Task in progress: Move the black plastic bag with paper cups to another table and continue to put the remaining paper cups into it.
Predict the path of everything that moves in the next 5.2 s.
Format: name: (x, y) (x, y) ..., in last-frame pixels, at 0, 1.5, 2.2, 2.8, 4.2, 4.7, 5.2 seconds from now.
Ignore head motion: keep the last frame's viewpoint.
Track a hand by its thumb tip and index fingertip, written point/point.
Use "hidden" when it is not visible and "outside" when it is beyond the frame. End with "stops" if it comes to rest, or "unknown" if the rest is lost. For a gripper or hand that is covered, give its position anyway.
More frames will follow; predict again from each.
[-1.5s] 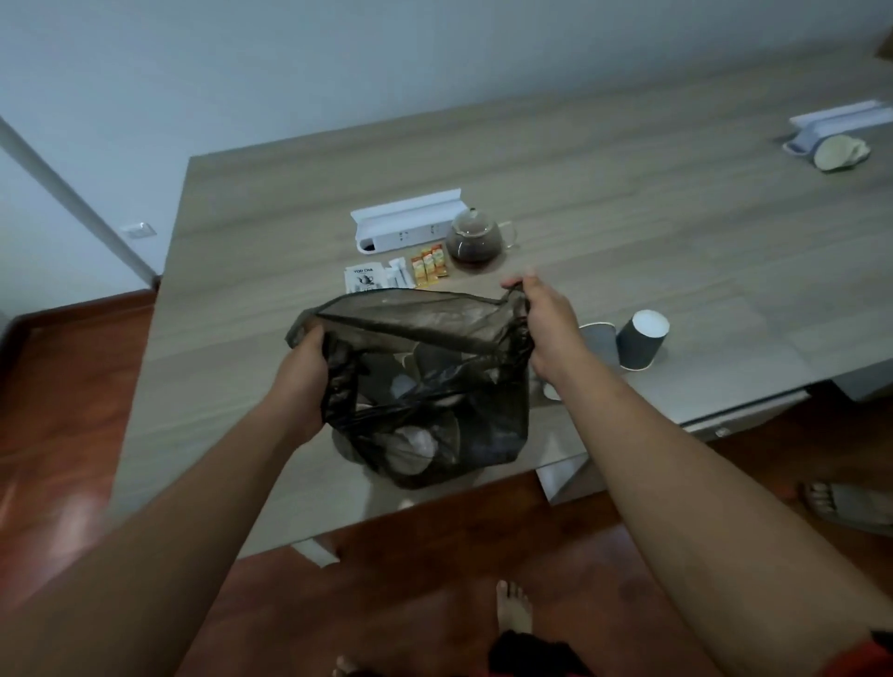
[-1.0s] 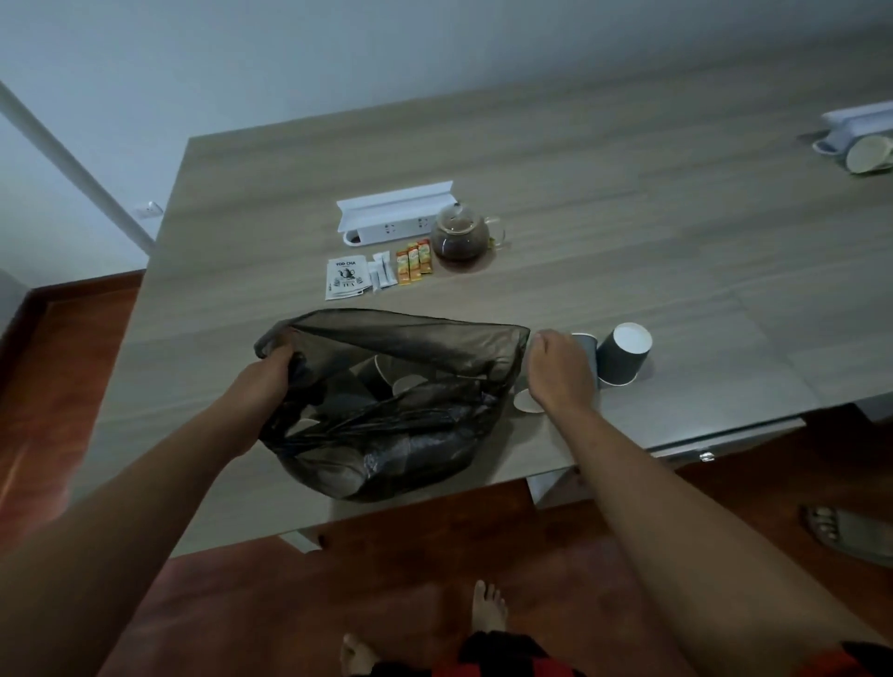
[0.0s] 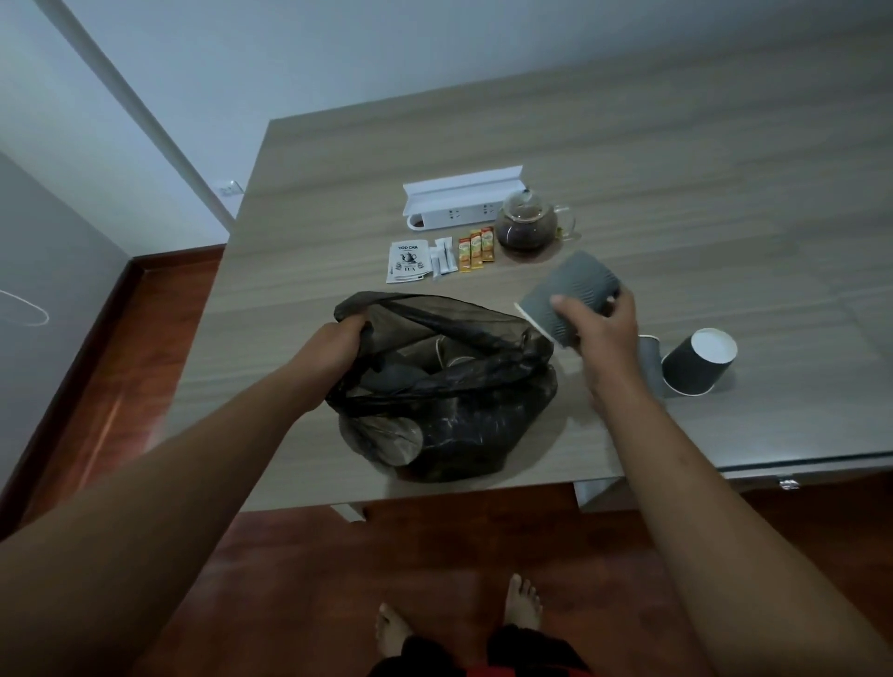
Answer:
black plastic bag: (444, 388) (464, 394) (470, 395) (468, 398) (465, 406) (441, 398) (460, 378)
gray paper cup: (568, 297) (424, 392) (424, 392) (424, 392) hidden hidden hidden
gray paper cup: (649, 363) (620, 368) (606, 319) (441, 353) hidden hidden hidden
gray paper cup: (699, 362) (699, 362) (699, 362) (699, 362) (434, 356) (394, 365) hidden
left hand: (363, 306)/(374, 338) (383, 305)/(386, 332) (384, 305)/(394, 331) (377, 287)/(398, 310) (371, 287)/(400, 306) (351, 281)/(369, 309) (342, 342)/(339, 320)
right hand: (553, 298)/(591, 279) (633, 330)/(625, 336) (602, 333)/(647, 319) (452, 374)/(459, 329) (457, 344)/(467, 336) (494, 323)/(526, 297) (602, 310)/(595, 316)

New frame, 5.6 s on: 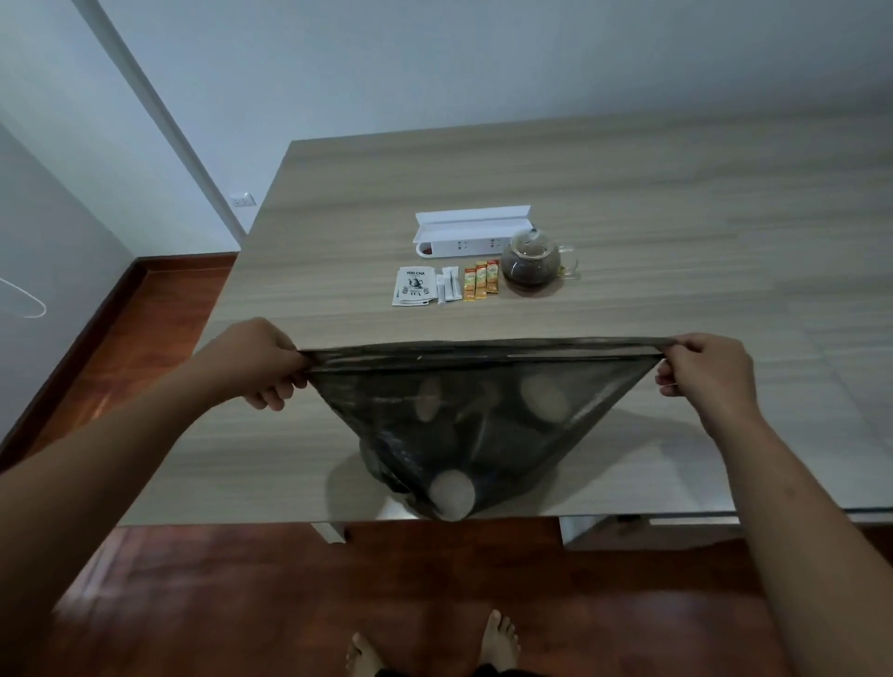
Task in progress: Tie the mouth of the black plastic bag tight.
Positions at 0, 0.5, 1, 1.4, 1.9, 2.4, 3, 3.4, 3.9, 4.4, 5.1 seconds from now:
black plastic bag: (474, 419) (487, 399) (485, 428) (484, 421) (491, 428) (492, 442) stops
left hand: (312, 363)/(297, 387) (329, 305)/(345, 302) (401, 348)/(411, 333) (352, 320)/(375, 330) (381, 324)/(400, 327) (424, 338)/(448, 340) (460, 378)/(461, 372) (451, 367)/(470, 360) (470, 389)/(491, 388) (506, 400)/(500, 396) (490, 401)/(482, 403)
right hand: (667, 351)/(653, 351) (676, 316)/(622, 305) (611, 318)/(617, 327) (632, 312)/(602, 319) (624, 320)/(614, 339) (578, 340)/(552, 337) (523, 406)/(529, 424) (528, 396)/(514, 382) (519, 400)/(530, 403) (511, 399)/(522, 403) (503, 376)/(500, 382)

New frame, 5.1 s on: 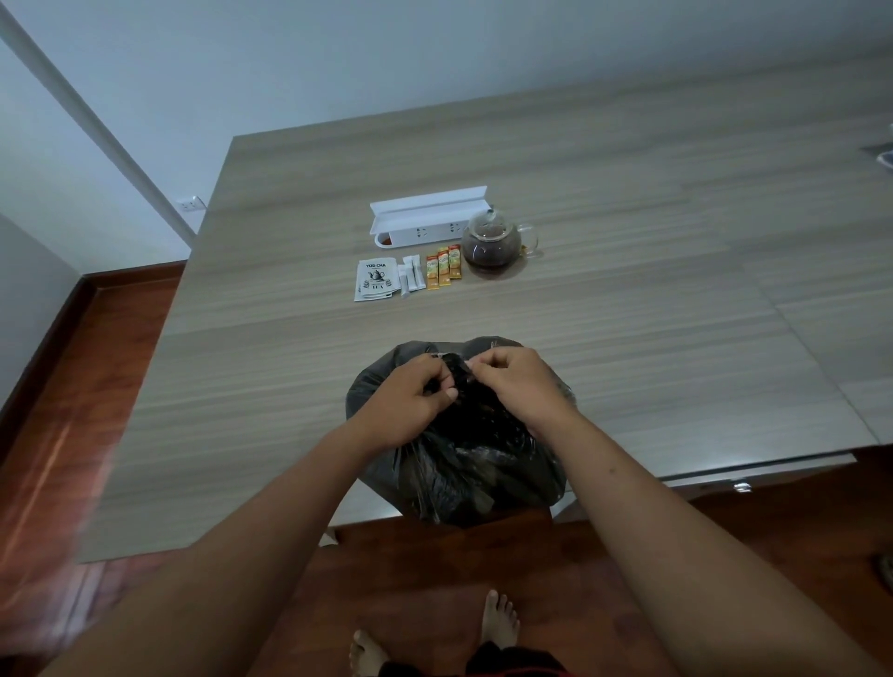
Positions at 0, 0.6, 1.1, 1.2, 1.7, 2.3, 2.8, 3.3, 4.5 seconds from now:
black plastic bag: (460, 436) (456, 433) (457, 441) (456, 440) (454, 439) (438, 431) (434, 434) (429, 429) (428, 425)
left hand: (455, 391)/(447, 394) (432, 361)/(430, 370) (440, 361)/(438, 372) (442, 361)/(440, 372) (448, 374)/(447, 366) (464, 383)/(448, 401) (399, 406)/(388, 421) (386, 400)/(363, 394) (395, 377)/(398, 372)
right hand: (466, 364)/(464, 370) (484, 367)/(481, 363) (465, 386)/(462, 380) (469, 386)/(464, 380) (469, 387)/(459, 388) (466, 369)/(453, 371) (481, 387)/(482, 387) (484, 386)/(491, 393) (485, 399)/(481, 384)

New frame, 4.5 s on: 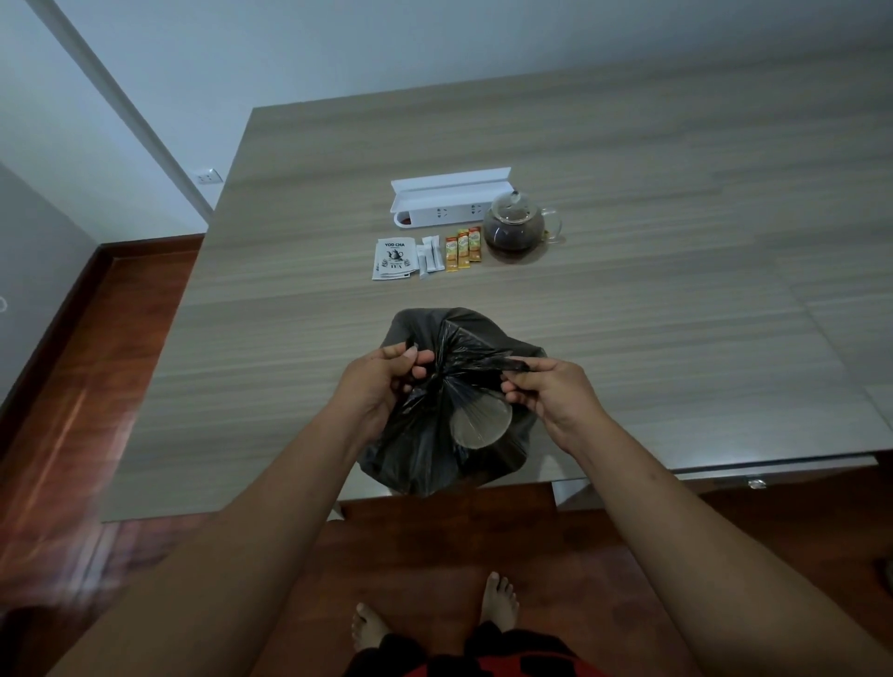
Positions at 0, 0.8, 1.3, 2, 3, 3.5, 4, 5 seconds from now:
left hand: (415, 355)/(418, 350) (444, 356)/(446, 352) (452, 350)/(442, 367) (448, 336)/(449, 349) (431, 354)/(435, 344) (442, 347)/(442, 349) (423, 363)/(416, 367) (430, 385)/(426, 358)
right hand: (505, 381)/(501, 366) (481, 352)/(488, 338) (485, 342)/(480, 302) (449, 360)/(458, 357) (454, 357)/(439, 359) (455, 353)/(437, 353) (465, 345)/(458, 347) (450, 368)/(446, 368)

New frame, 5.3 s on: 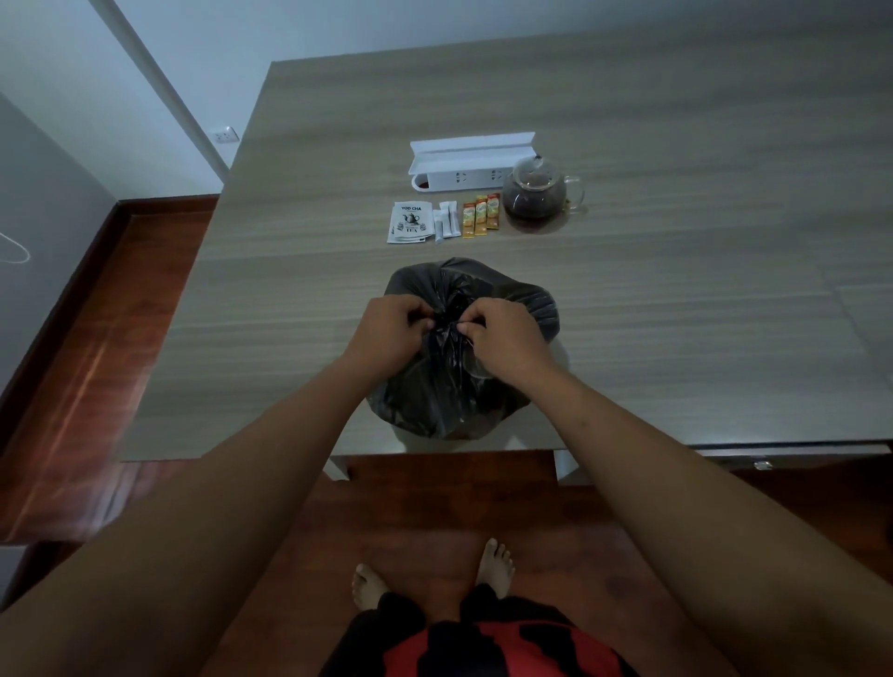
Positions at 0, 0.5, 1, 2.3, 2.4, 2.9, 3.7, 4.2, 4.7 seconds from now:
black plastic bag: (456, 352) (399, 377) (112, 555) outside outside hidden hidden outside outside
left hand: (427, 322)/(430, 318) (353, 341)/(353, 332) outside unknown
right hand: (460, 322)/(457, 326) (385, 327)/(383, 330) outside unknown

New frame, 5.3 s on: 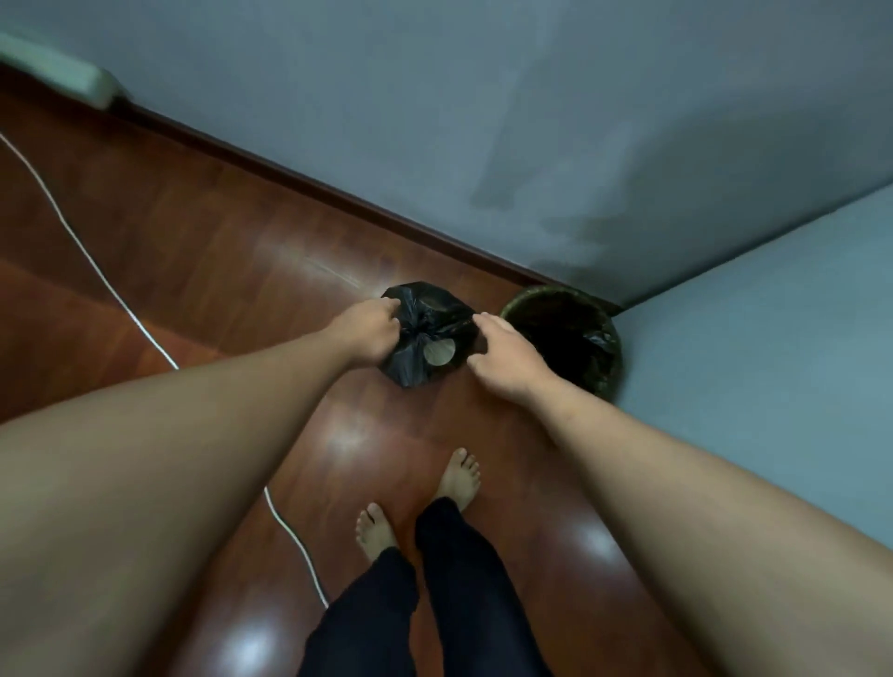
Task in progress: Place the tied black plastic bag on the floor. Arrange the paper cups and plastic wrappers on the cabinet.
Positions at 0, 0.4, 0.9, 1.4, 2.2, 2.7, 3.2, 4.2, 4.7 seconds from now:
left hand: (394, 311)/(394, 312) (489, 396)/(467, 363) unknown
right hand: (471, 350)/(477, 309) (793, 522)/(784, 393) unknown

